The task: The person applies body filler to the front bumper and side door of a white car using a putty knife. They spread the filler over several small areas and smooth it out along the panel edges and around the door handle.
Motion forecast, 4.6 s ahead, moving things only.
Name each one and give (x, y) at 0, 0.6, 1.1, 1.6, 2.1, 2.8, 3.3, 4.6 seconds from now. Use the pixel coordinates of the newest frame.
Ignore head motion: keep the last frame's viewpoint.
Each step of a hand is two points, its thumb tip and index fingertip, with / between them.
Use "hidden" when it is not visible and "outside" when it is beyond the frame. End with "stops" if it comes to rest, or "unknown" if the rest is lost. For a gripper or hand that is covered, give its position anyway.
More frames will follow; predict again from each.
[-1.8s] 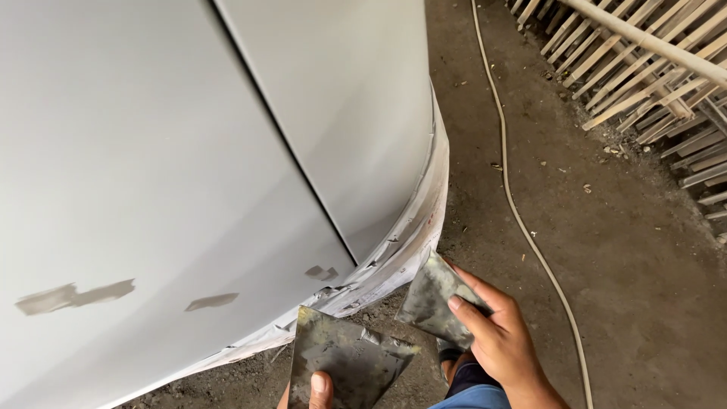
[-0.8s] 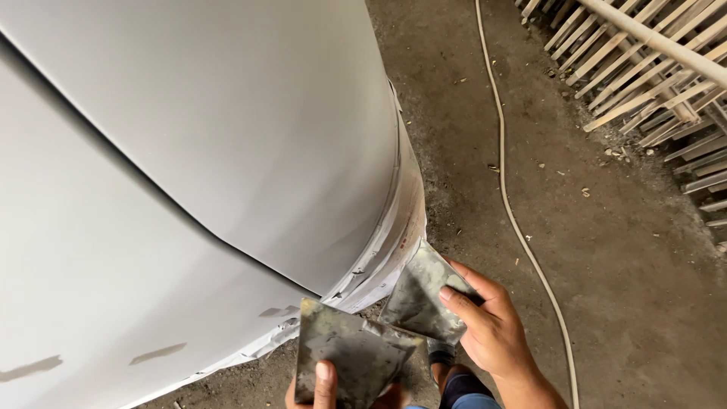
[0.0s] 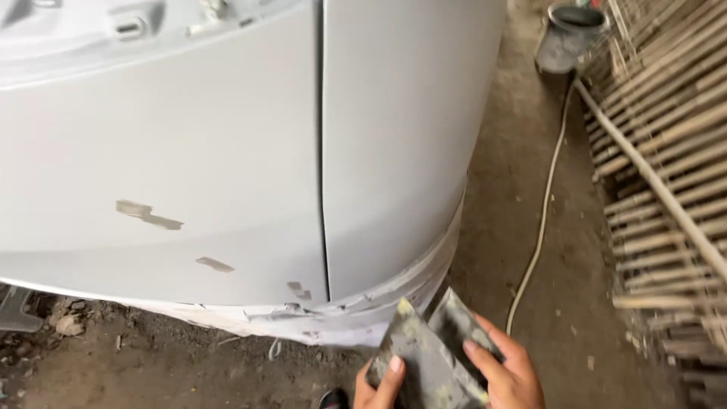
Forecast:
metal putty scraper with yellow-stained corners: (423, 364) (466, 372) (483, 366) (459, 380) (440, 371) (429, 362) (423, 355) (413, 372)
gray mottled metal putty scraper: (460, 332) (503, 322) (513, 317) (488, 267) (460, 272) (449, 281) stops
left hand: (396, 363)/(399, 348) (448, 377)/(438, 363) (469, 369)/(462, 353) (441, 380)/(433, 364) (422, 379)/(411, 363) (411, 364)/(401, 350) (406, 356)/(397, 342) (395, 377)/(385, 365)
right hand: (468, 345)/(462, 315) (513, 325)/(494, 301) (525, 323)/(502, 300) (506, 253)/(489, 235) (480, 255)/(466, 243) (467, 263)/(453, 253) (467, 264)/(454, 251) (468, 274)/(454, 253)

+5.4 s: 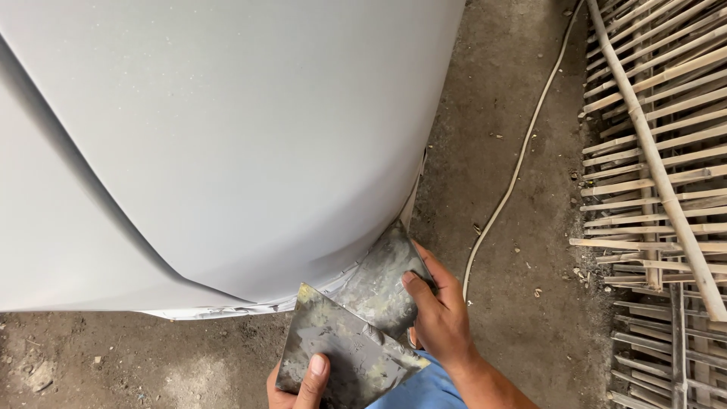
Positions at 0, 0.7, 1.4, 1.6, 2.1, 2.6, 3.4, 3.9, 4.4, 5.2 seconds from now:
metal putty scraper with yellow-stained corners: (342, 352) (345, 352) (346, 352) (345, 352) (345, 351) (345, 354) (343, 355) (350, 357) (391, 352) (440, 349)
gray mottled metal putty scraper: (384, 283) (383, 285) (391, 282) (386, 280) (385, 279) (382, 282) (386, 281) (404, 291) (462, 302) (488, 293)
left hand: (319, 357)/(320, 338) (322, 360)/(321, 339) (320, 361)/(318, 339) (320, 359)/(319, 340) (320, 359)/(319, 339) (319, 362)/(317, 341) (319, 362)/(316, 340) (323, 361)/(319, 335) (370, 361)/(367, 341) (422, 358)/(409, 338)
right hand: (407, 275)/(401, 243) (401, 274)/(393, 241) (416, 274)/(405, 240) (410, 273)/(401, 240) (410, 271)/(402, 239) (397, 268)/(388, 235) (408, 271)/(400, 235) (434, 283)/(427, 243) (485, 301)/(466, 267) (510, 288)/(481, 264)

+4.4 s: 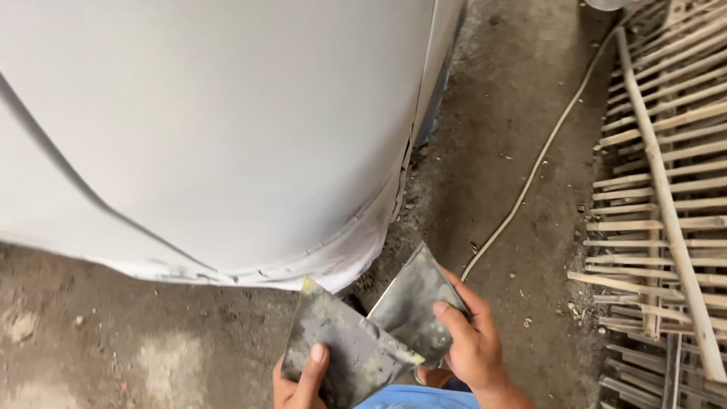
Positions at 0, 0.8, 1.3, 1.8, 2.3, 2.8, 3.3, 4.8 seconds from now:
metal putty scraper with yellow-stained corners: (343, 347) (390, 351) (341, 368) (338, 358) (336, 359) (333, 360) (330, 359) (327, 357)
gray mottled metal putty scraper: (418, 307) (447, 303) (354, 278) (339, 274) (334, 273) (330, 275) (331, 280) (333, 282)
left hand: (319, 352)/(322, 333) (369, 356)/(363, 336) (317, 380)/(308, 356) (312, 368)/(309, 346) (310, 368)/(308, 346) (305, 370)/(308, 346) (301, 367)/(301, 344) (300, 364)/(296, 345)
right hand: (440, 309)/(429, 273) (469, 301)/(447, 274) (375, 275)/(367, 236) (357, 273)/(353, 235) (353, 272)/(351, 233) (351, 275)/(348, 236) (350, 280)/(349, 240) (352, 282)/(351, 244)

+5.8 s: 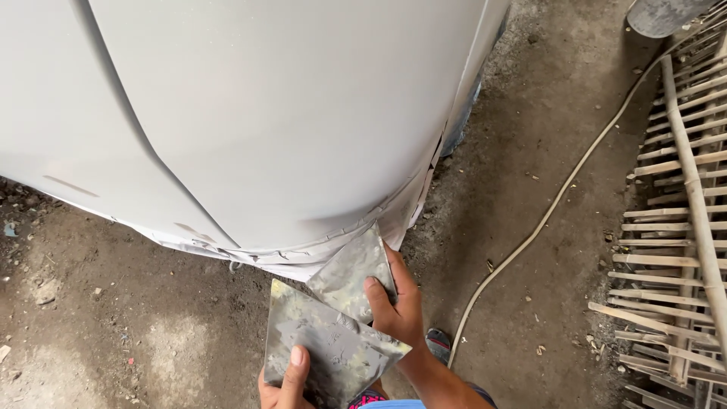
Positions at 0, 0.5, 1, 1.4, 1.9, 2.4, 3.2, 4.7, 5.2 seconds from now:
metal putty scraper with yellow-stained corners: (327, 347) (344, 330) (342, 333) (331, 340) (343, 332) (368, 303) (366, 256) (465, 232) (467, 232)
gray mottled metal putty scraper: (354, 278) (362, 268) (358, 266) (366, 279) (420, 298) (457, 316) (467, 257) (523, 222) (516, 225)
left hand: (300, 351)/(299, 331) (317, 332)/(318, 311) (315, 335)/(317, 311) (305, 347)/(301, 323) (320, 334)/(316, 313) (345, 303)/(343, 277) (342, 250)/(337, 235) (450, 236)/(430, 226) (451, 238)/(429, 231)
right hand: (370, 282)/(370, 244) (372, 272)/(374, 236) (369, 273)/(370, 230) (384, 287)/(380, 250) (440, 306)/(430, 269) (469, 331)/(457, 299) (491, 258)/(482, 236) (534, 193)/(506, 189) (527, 203)/(499, 200)

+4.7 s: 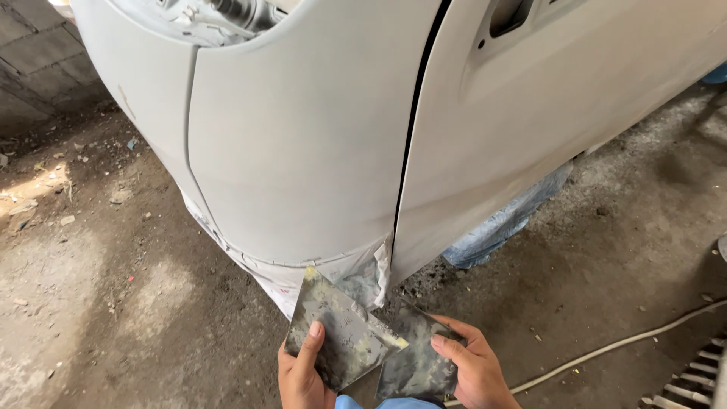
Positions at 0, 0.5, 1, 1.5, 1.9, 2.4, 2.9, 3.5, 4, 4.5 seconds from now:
metal putty scraper with yellow-stained corners: (337, 329) (339, 331) (336, 333) (334, 328) (331, 321) (315, 314) (307, 308) (310, 294) stops
gray mottled metal putty scraper: (418, 357) (405, 355) (398, 350) (397, 345) (405, 337) (406, 339) (375, 293) (364, 287) (441, 347) (395, 346)
left hand: (316, 324)/(321, 308) (314, 326)/(318, 311) (312, 328)/(316, 313) (310, 325)/(313, 307) (307, 318)/(309, 300) (297, 314)/(305, 304) (289, 307)/(297, 299) (289, 291)/(297, 286) (295, 292)/(304, 281) (296, 293)/(309, 291)
right hand: (440, 339)/(427, 321) (422, 342)/(410, 325) (414, 340)/(406, 321) (410, 335)/(399, 316) (426, 329)/(422, 308) (420, 330)/(416, 294) (382, 288)/(403, 229) (375, 290)/(385, 239) (481, 341)/(448, 301) (411, 343)/(406, 310)

